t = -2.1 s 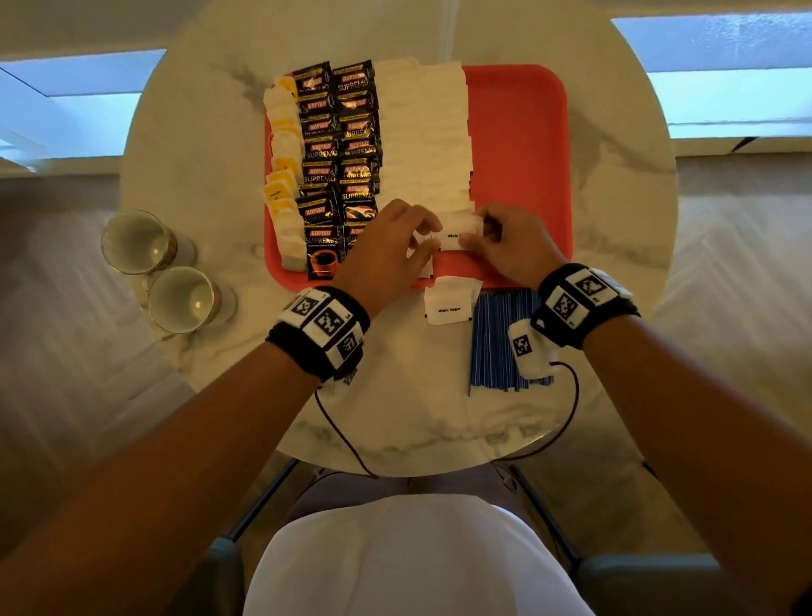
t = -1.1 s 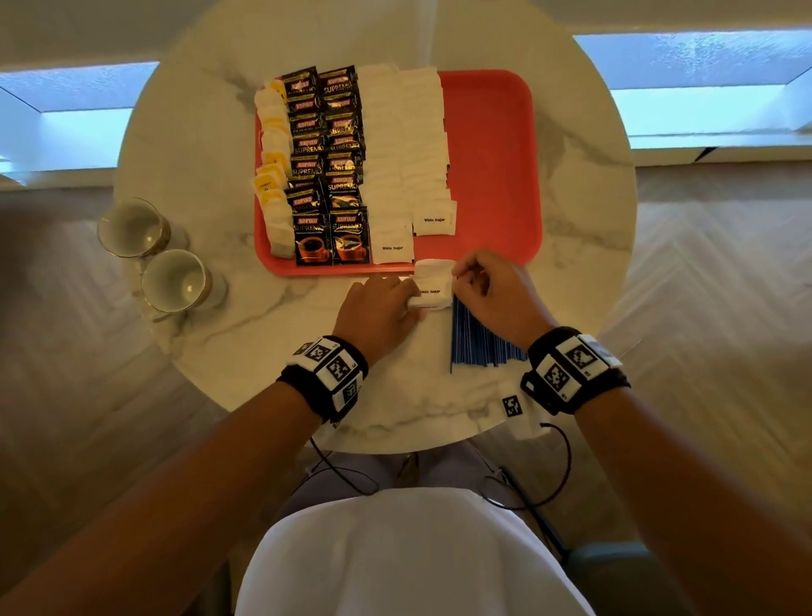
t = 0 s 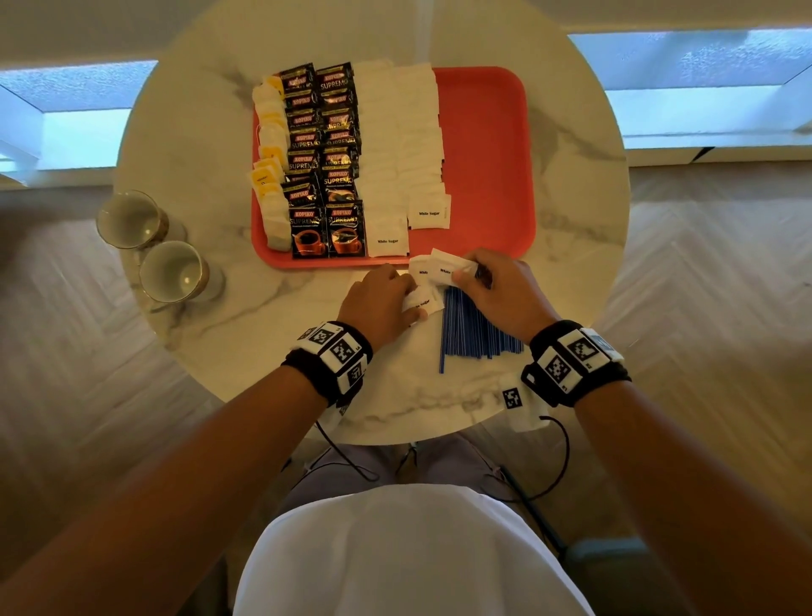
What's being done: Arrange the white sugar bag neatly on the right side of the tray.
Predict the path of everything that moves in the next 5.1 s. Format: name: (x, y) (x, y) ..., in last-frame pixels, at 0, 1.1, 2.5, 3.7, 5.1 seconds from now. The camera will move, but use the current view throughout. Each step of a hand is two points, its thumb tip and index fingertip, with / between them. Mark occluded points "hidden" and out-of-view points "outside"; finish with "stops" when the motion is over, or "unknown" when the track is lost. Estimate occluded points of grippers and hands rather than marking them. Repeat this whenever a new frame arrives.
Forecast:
white sugar packets: (444, 267) (432, 223) (428, 223) hidden hidden
white sugar packet: (424, 300) (428, 267) (434, 263) (427, 235) (432, 234)
left hand: (423, 312)/(410, 292) (423, 225)/(415, 217) (421, 262)/(420, 259) (421, 249)/(418, 218) (426, 211)/(419, 176)
right hand: (460, 270)/(457, 269) (452, 185)/(450, 202) (443, 259)/(445, 254) (443, 222)/(440, 205) (423, 119)/(426, 124)

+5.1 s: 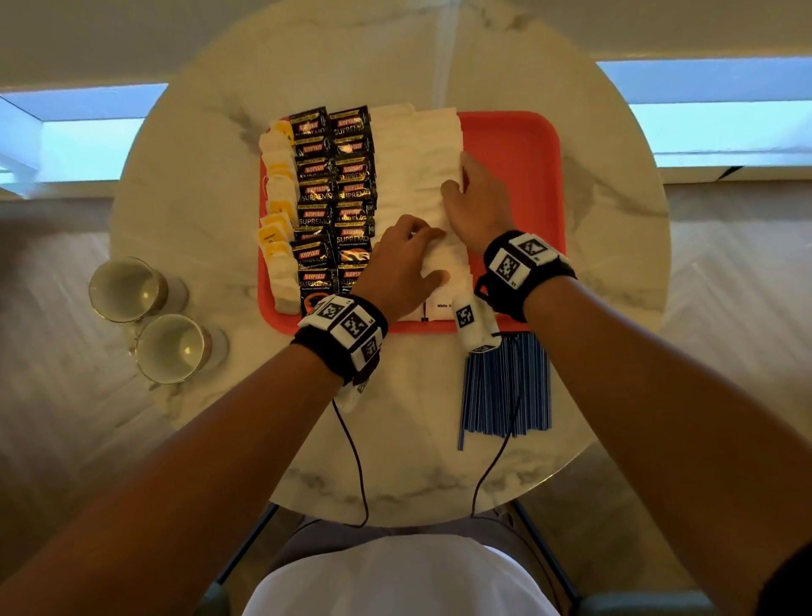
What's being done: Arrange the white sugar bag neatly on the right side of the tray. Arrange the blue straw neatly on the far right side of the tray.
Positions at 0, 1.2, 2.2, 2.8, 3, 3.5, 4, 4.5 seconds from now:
bunch of blue straws: (528, 384) (501, 408) (562, 375) (524, 219) (518, 221) (521, 222) (525, 225) (522, 228)
left hand: (446, 276)/(439, 235) (441, 371)/(455, 361) (483, 338)/(486, 321) (483, 209)/(487, 199) (483, 208)/(486, 198) (495, 217)/(493, 203) (504, 220)/(498, 207) (501, 222)/(496, 212)
right hand: (446, 180)/(447, 177) (465, 373)/(499, 366) (531, 343)/(528, 333) (502, 209)/(513, 215) (510, 204)/(523, 208) (543, 216)/(536, 215) (549, 214)/(539, 201) (555, 259)/(543, 247)

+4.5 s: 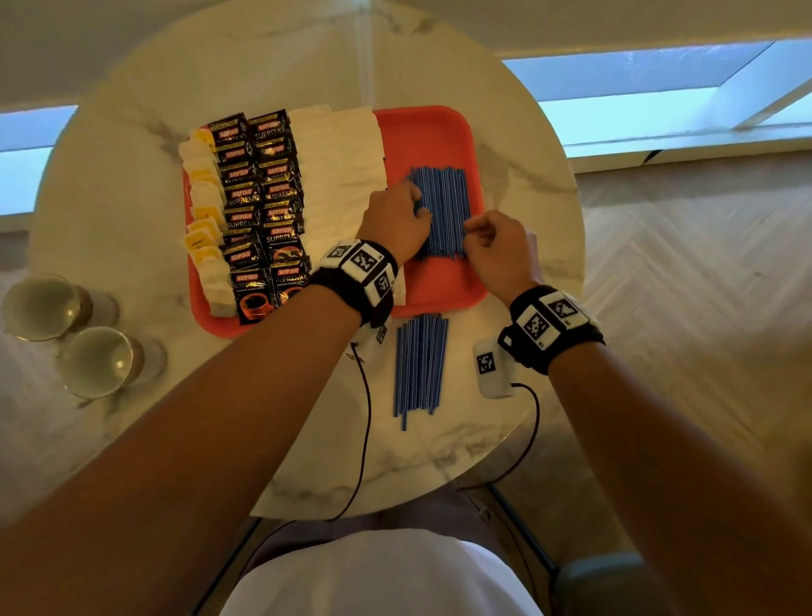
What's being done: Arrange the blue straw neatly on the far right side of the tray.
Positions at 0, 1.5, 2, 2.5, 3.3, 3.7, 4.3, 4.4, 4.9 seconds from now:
bunch of blue straws: (420, 365) (429, 336) (456, 360) (469, 283) (440, 203) (442, 207) stops
left hand: (423, 208)/(418, 200) (363, 329)/(375, 327) (396, 345)/(407, 343) (410, 271)/(426, 244) (405, 202)/(412, 210) (414, 208)/(418, 194) (447, 272)/(434, 224) (447, 270)/(434, 228) (446, 243)/(429, 222)
right hand: (475, 237)/(464, 227) (423, 350)/(442, 343) (443, 361)/(451, 360) (451, 264)/(455, 258) (450, 199)/(455, 206) (474, 183)/(462, 181) (415, 159)/(406, 165) (412, 163)/(404, 170) (435, 151)/(429, 147)

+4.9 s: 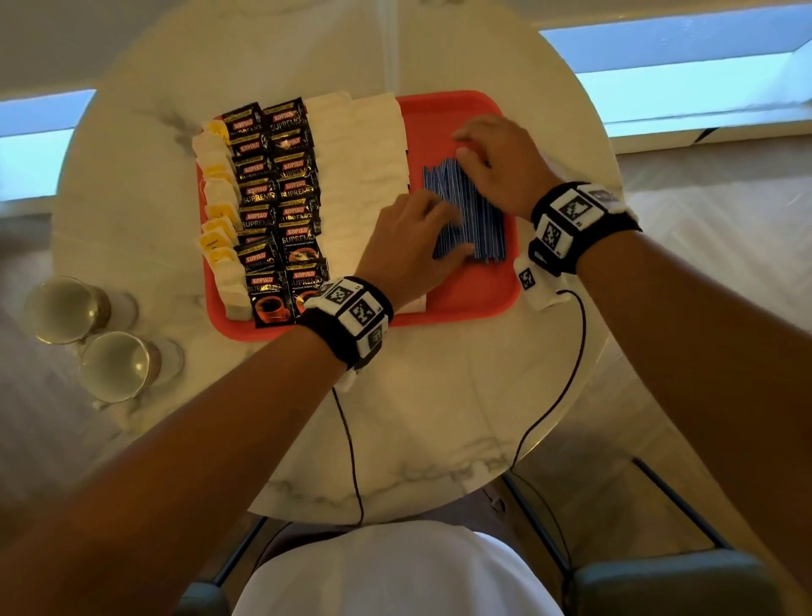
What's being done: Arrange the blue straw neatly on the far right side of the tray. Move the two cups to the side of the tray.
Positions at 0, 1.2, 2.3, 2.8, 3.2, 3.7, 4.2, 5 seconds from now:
bunch of blue straws: (467, 213) (484, 123) stops
bunch of blue straws: (467, 210) (484, 123) stops
red plastic tray: (358, 212) (365, 202) (380, 125) stops
white cup: (67, 311) (67, 311) (67, 311) (67, 311) (66, 314) (74, 305) (93, 292) (84, 141)
white cup: (119, 366) (119, 366) (119, 366) (119, 366) (119, 366) (122, 364) (140, 339) (161, 122)
left hand: (471, 251)/(454, 226) (276, 326)/(280, 312) (284, 248)/(283, 222) (58, 362)/(49, 348) (59, 354)/(62, 360) (59, 349)/(77, 354) (65, 340)/(82, 344) (69, 172)/(91, 189)
right hand: (463, 147)/(457, 141) (463, 305)/(453, 298) (467, 233)/(458, 225) (249, 408)/(256, 391) (94, 434)/(133, 444) (87, 399)/(94, 423) (127, 380)/(137, 399) (156, 160)/(153, 190)

